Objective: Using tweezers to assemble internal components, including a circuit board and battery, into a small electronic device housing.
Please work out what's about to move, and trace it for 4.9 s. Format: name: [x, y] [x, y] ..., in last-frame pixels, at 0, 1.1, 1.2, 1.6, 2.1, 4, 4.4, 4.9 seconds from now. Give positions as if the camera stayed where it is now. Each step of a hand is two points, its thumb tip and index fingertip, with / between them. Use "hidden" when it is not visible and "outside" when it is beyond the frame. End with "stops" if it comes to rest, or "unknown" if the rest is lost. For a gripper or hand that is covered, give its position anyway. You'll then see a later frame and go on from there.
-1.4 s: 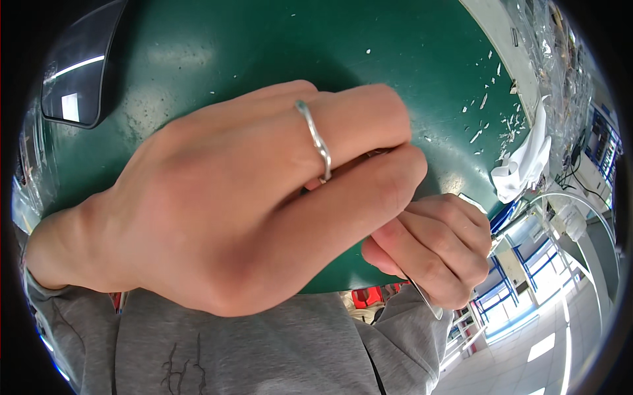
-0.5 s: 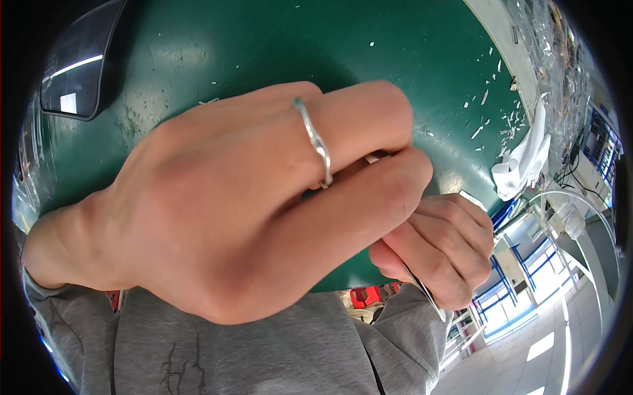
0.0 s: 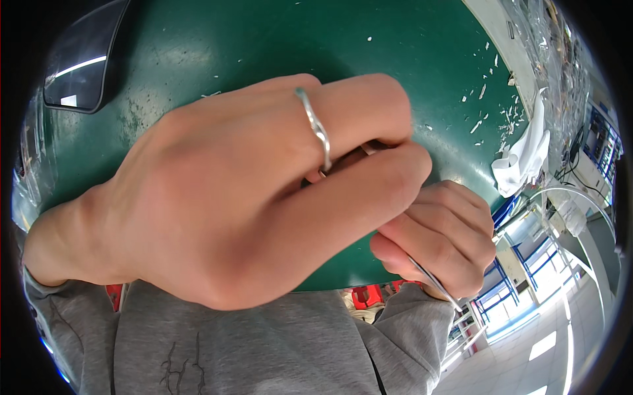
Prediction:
metal tweezers: [417, 267] [398, 255] [398, 251] [391, 255] [429, 259] [392, 253] [395, 253] [397, 252]
round gold watch housing with circuit board and attached battery: [346, 170] [376, 177] [375, 176] [371, 174] [350, 175] [367, 182] [372, 184] [379, 184]
left hand: [327, 157]/[399, 138] [321, 177]/[404, 146] [321, 181]/[403, 146] [304, 195]/[388, 134] [302, 196]/[386, 154] [320, 218]/[347, 132] [323, 216]/[350, 133] [330, 211]/[353, 136]
right hand: [358, 233]/[376, 202] [353, 232]/[369, 196] [354, 232]/[373, 193] [345, 238]/[366, 205] [350, 249]/[367, 204] [345, 232]/[369, 198] [352, 228]/[374, 199] [354, 219]/[374, 197]

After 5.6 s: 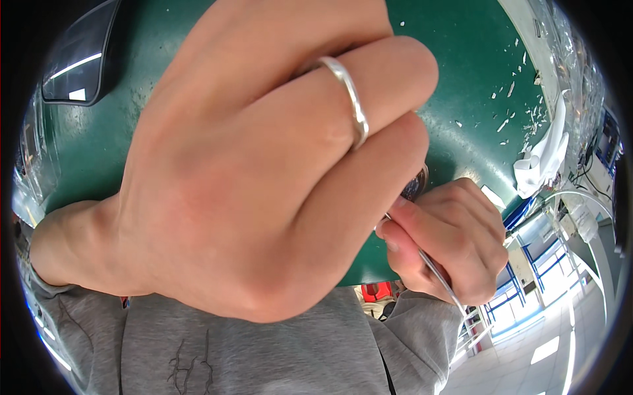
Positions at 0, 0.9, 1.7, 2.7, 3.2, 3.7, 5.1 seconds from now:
metal tweezers: [422, 255] [437, 260] [411, 276] [419, 274] [417, 255] [418, 235] [444, 236]
round gold watch housing with circuit board and attached battery: [410, 184] [391, 170] [376, 170] [383, 175] [366, 150] [387, 156] [407, 167]
left hand: [355, 205]/[383, 131] [330, 174]/[420, 125] [308, 183]/[413, 137] [321, 181]/[438, 152] [304, 169]/[384, 98] [336, 185]/[409, 113] [363, 196]/[423, 119]
right hand: [366, 229]/[394, 199] [381, 239]/[436, 198] [365, 240]/[406, 210] [373, 224]/[414, 209] [374, 220]/[416, 194] [370, 207]/[414, 180] [388, 214]/[419, 176]

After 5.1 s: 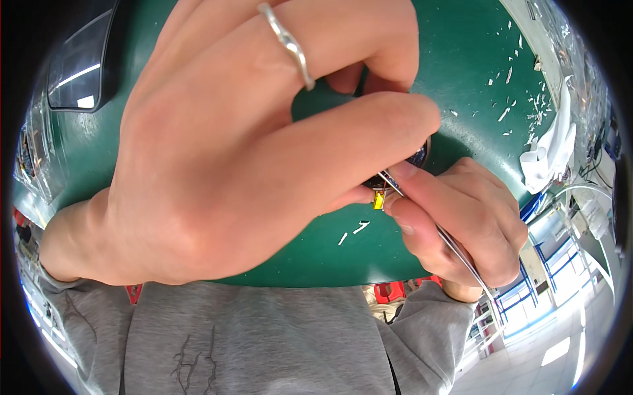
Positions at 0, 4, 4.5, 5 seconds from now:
metal tweezers: [440, 233] [422, 254] [413, 280] [427, 249]
right hand: [381, 211]/[412, 170] [373, 213]/[407, 173] [376, 193]/[407, 168] [365, 232]/[392, 173]

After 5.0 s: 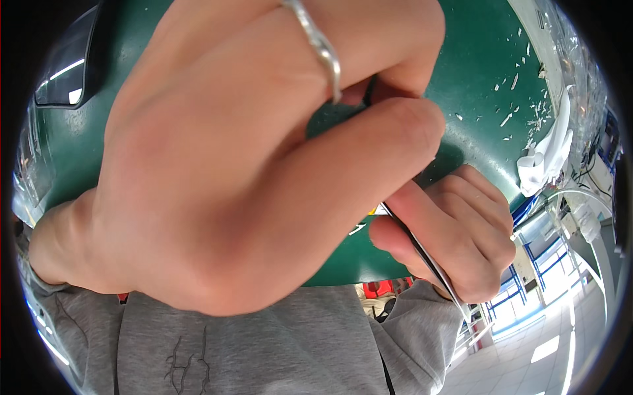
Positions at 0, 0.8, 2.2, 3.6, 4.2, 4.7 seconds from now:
metal tweezers: [422, 253] [413, 260] [422, 281] [462, 255] [460, 245] [463, 237]
round gold watch housing with circuit board and attached battery: hidden [407, 167] [352, 175] [368, 153] [365, 148] [363, 153]
left hand: [336, 187]/[412, 109] [333, 187]/[402, 100] [360, 156]/[426, 111] [311, 174]/[398, 100] [304, 176]/[415, 92] [296, 165]/[403, 109]
right hand: [358, 234]/[388, 175] [358, 213]/[392, 171] [338, 238]/[355, 205] [377, 195]/[409, 148] [379, 185]/[410, 146] [372, 193]/[396, 160]

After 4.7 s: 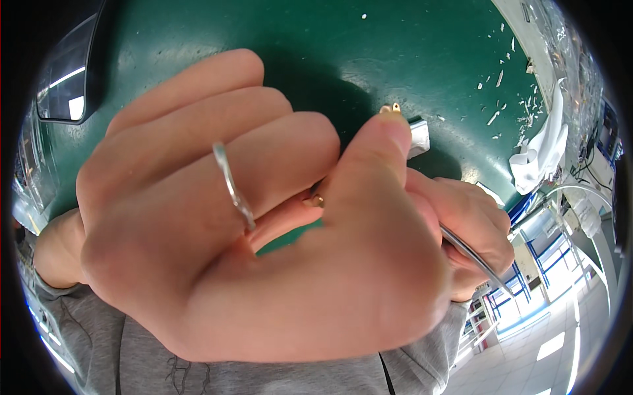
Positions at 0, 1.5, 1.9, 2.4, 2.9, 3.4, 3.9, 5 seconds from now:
metal tweezers: [455, 240] [459, 251] [455, 246] [465, 254] [492, 292] [487, 305] hidden hidden
round gold watch housing with circuit board and attached battery: [354, 160] [358, 164] [365, 165] [361, 165] [361, 162] [364, 166] [366, 162] [379, 172]
left hand: [293, 172]/[385, 120] [323, 150]/[358, 130] [323, 162]/[375, 132] [304, 160]/[359, 143] [301, 169]/[412, 124] [322, 167]/[359, 145] [326, 157]/[378, 125] [352, 160]/[473, 146]
right hand: [366, 198]/[387, 167] [365, 214]/[391, 171] [371, 196]/[405, 154] [372, 194]/[407, 150] [364, 195]/[381, 169] [358, 198]/[388, 166] [360, 192]/[379, 167] [362, 184]/[385, 171]

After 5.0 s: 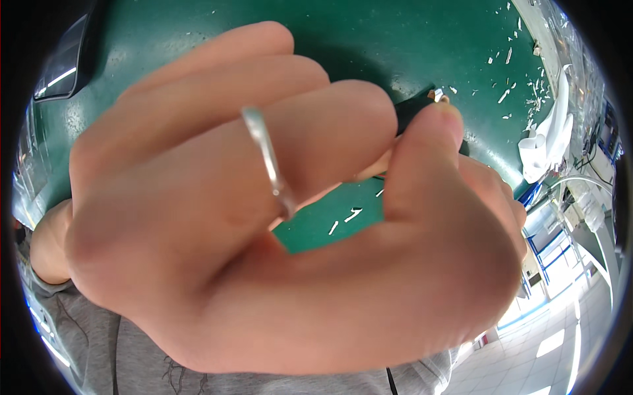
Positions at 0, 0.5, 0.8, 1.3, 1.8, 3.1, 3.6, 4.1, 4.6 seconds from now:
metal tweezers: hidden [474, 225] [478, 219] [506, 272] [500, 238] [495, 223] [491, 224] [490, 224] [491, 204]
left hand: [363, 137]/[495, 107] [284, 149]/[343, 49] [286, 145]/[347, 46] [294, 176]/[431, 73] [290, 162]/[379, 38] [309, 163]/[402, 47] [321, 154]/[404, 37] [294, 165]/[376, 52] [297, 132]/[344, 46]
right hand: [374, 162]/[399, 145] [418, 177]/[411, 137] [414, 171]/[408, 135] [381, 171]/[434, 116] [416, 148]/[465, 119] [443, 171]/[440, 135] [444, 172]/[437, 132] [450, 170]/[432, 130] [468, 156]/[425, 110]

